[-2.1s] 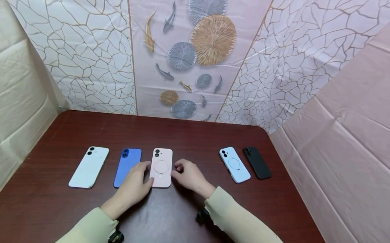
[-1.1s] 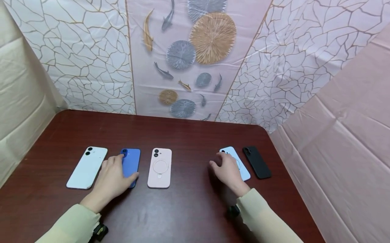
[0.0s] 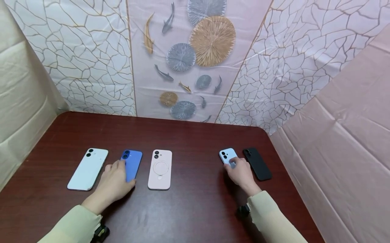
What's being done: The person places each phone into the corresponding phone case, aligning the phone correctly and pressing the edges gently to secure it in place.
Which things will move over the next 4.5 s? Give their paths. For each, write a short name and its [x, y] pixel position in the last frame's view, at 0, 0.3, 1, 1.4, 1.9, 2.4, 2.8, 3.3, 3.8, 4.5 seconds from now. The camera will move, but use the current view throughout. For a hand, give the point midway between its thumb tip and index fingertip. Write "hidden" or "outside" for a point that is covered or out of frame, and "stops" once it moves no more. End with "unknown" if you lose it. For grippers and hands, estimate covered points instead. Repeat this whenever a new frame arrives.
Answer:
dark blue phone: [127, 169] [127, 169] [128, 169] [129, 168] [132, 169] [131, 178] [132, 177] [142, 173] [145, 173] [148, 173]
light blue phone case with ring: [232, 164] [232, 164] [232, 165] [232, 165] [233, 164] [231, 166] [225, 167] [211, 167] [203, 171] [192, 170]
left hand: [134, 169] [133, 170] [135, 171] [135, 171] [135, 170] [133, 171] [133, 168] [142, 165] [144, 166] [146, 167]
right hand: [231, 161] [231, 162] [236, 163] [236, 162] [237, 160] [237, 159] [232, 160] [218, 160] [210, 164] [201, 164]

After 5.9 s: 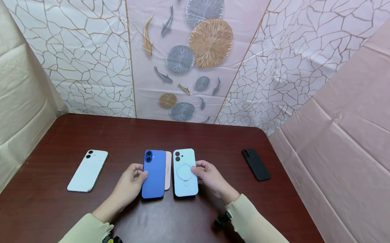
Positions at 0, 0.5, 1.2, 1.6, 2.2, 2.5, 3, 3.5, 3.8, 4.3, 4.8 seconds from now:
light blue phone case with ring: [185, 172] [181, 171] [180, 171] [177, 172] [175, 173] [173, 175] [171, 180] [171, 176] stops
left hand: [151, 169] [155, 169] [157, 169] [160, 169] [162, 168] [162, 169] [161, 174] [164, 171] [163, 169] [165, 169] [168, 168]
right hand: [195, 166] [191, 165] [189, 166] [187, 167] [185, 168] [183, 170] [182, 175] [182, 171] [181, 170] [181, 168] [182, 163]

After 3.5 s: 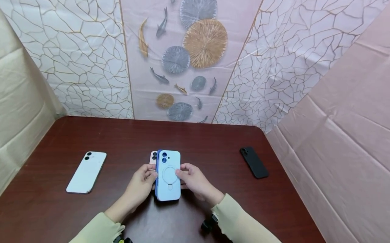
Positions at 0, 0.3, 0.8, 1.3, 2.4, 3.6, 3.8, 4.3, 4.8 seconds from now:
right hand: [180, 170] [179, 169] [179, 167] [179, 162] [179, 162] [179, 166] stops

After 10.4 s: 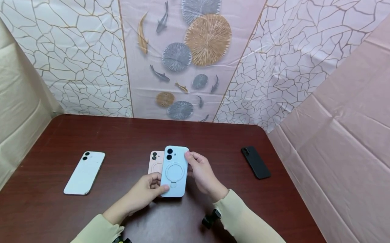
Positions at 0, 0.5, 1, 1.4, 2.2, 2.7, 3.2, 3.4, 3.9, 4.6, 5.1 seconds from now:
light blue phone case with ring: [174, 171] [173, 169] [171, 165] [170, 170] [176, 177] [182, 178] [186, 174] [187, 172] [192, 169] stops
left hand: [173, 185] [170, 182] [171, 178] [166, 170] [172, 177] [178, 178] [182, 174] [184, 173] [189, 171] stops
right hand: [187, 155] [185, 154] [184, 167] [182, 170] [187, 174] [193, 175] [196, 172] [198, 170] [203, 166] stops

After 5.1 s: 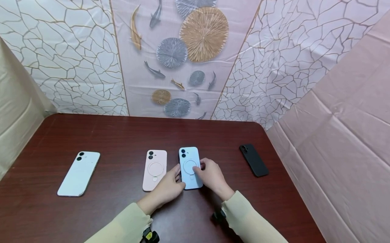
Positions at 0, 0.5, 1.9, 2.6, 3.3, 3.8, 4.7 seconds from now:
left hand: [186, 172] [185, 174] [134, 159] [92, 165] [86, 170] [86, 171] [92, 173]
right hand: [200, 165] [199, 166] [221, 153] [256, 155] [254, 161] stops

